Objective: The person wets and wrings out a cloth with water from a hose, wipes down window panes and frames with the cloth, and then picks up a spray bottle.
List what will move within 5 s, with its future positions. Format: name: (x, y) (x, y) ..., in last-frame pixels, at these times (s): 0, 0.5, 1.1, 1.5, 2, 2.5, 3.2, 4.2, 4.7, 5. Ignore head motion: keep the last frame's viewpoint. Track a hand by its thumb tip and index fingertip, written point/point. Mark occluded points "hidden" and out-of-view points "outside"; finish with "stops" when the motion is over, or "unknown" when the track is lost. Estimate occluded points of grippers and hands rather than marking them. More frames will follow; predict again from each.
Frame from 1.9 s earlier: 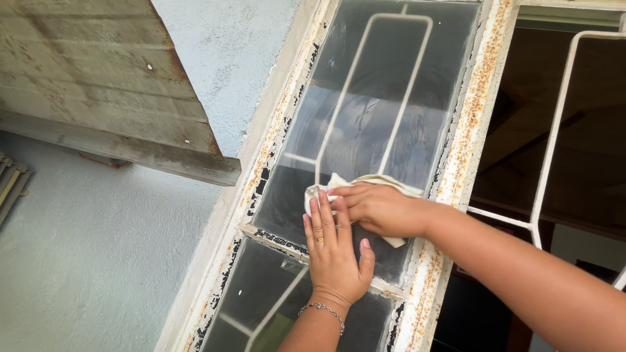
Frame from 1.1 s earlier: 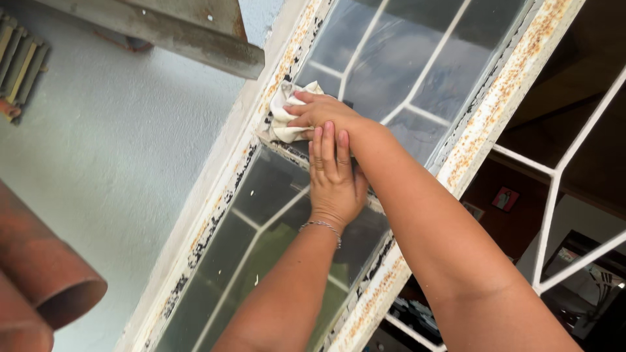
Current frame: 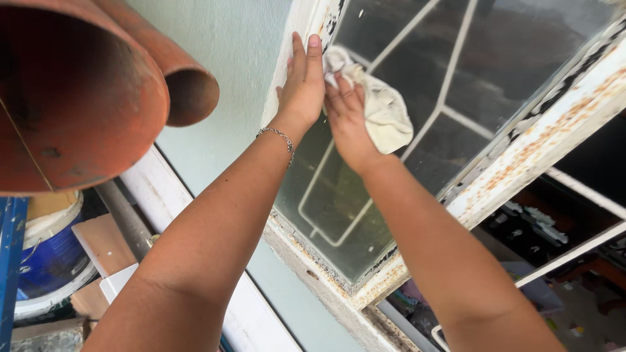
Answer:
cream cleaning cloth: (377, 106) (320, 225) (410, 141) (344, 262) outside outside (296, 321) outside hidden hidden
left hand: (316, 43)/(294, 35) (280, 177)/(277, 167) (318, 213)/(324, 194) (256, 266)/(267, 252) outside outside (308, 296)/(304, 282) outside unknown
right hand: (333, 113)/(325, 92) (309, 247)/(299, 228) (408, 180)/(399, 150) (341, 282)/(330, 266) outside outside outside outside unknown

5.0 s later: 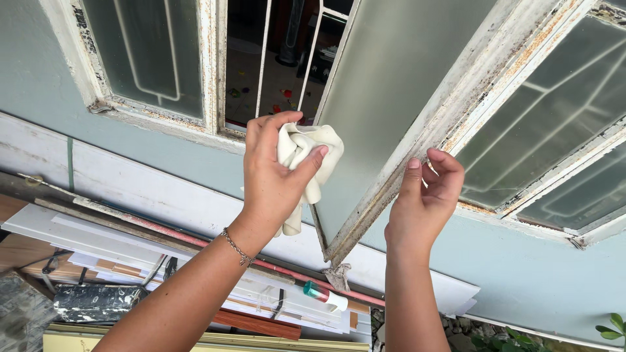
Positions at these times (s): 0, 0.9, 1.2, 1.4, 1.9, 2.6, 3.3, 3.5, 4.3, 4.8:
cream cleaning cloth: (307, 164) (158, 91) (160, 89) (164, 95) (164, 118) (337, 224) (393, 336) (363, 334) outside outside
white and teal spray bottle: (325, 296) (325, 296) (325, 296) (325, 296) (325, 296) (325, 296) (325, 296) (325, 296) (327, 283) (375, 323)
hinged white-framed window sash: (411, 103) (303, 32) (308, 24) (309, 18) (306, 29) (279, 112) hidden hidden hidden hidden
left hand: (321, 151)/(300, 117) (162, 70)/(143, 70) (161, 68)/(145, 67) (164, 74)/(152, 74) (170, 101)/(161, 99) (352, 197)/(345, 183) (358, 303)/(361, 285) (335, 300)/(349, 283) (327, 291)/(335, 284) (375, 333)/(376, 317)
right hand: (414, 160)/(432, 151) (185, 36)/(210, 24) (191, 14)/(213, 3) (203, 10)/outside (222, 9)/outside (370, 210)/(355, 203) (407, 314)/(405, 315) (375, 309)/(370, 315) (359, 339)/(354, 342) outside

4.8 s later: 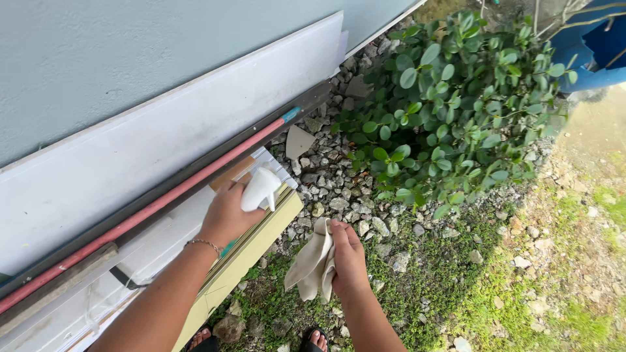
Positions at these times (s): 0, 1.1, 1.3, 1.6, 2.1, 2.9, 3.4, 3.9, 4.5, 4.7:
cream cleaning cloth: (313, 262) outside outside outside outside outside outside outside outside outside
white and teal spray bottle: (250, 203) outside outside outside outside outside outside outside outside outside
left hand: (262, 213)/(248, 190) outside outside outside outside outside outside outside outside outside
right hand: (337, 223)/(329, 225) outside outside outside outside outside outside outside outside outside

